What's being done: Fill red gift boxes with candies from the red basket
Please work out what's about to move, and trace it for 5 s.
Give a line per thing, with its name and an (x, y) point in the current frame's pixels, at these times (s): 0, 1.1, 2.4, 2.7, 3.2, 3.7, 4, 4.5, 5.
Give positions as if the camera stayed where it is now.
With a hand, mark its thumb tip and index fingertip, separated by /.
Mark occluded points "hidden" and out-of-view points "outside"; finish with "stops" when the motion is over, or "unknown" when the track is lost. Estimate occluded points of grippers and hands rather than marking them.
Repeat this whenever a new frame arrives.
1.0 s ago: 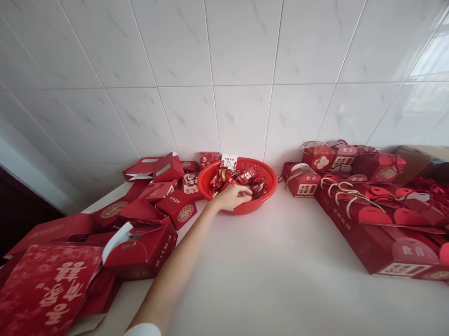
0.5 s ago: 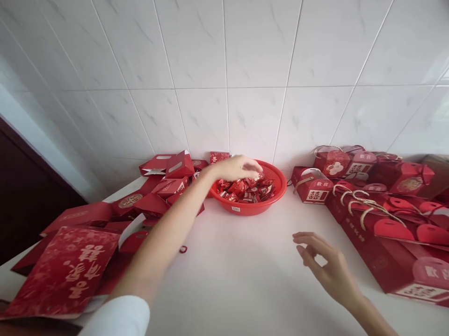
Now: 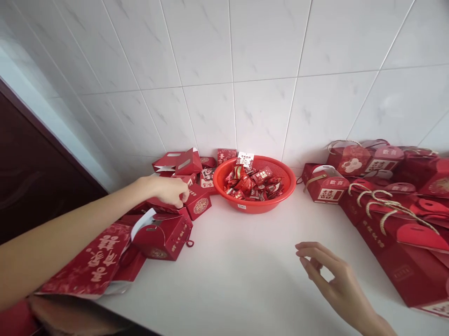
small red gift box with white interior and cord handle: (162, 234) hidden (255, 241) (256, 244) (260, 243) (258, 240) (254, 237) stops
right hand: (303, 259)/(297, 261) (296, 260)/(291, 262) (276, 239)/(257, 229) (278, 247)/(259, 231) (276, 259)/(273, 232) (274, 251)/(271, 225) (276, 213)/(273, 199) (271, 167)/(269, 168) (271, 167)/(270, 168)

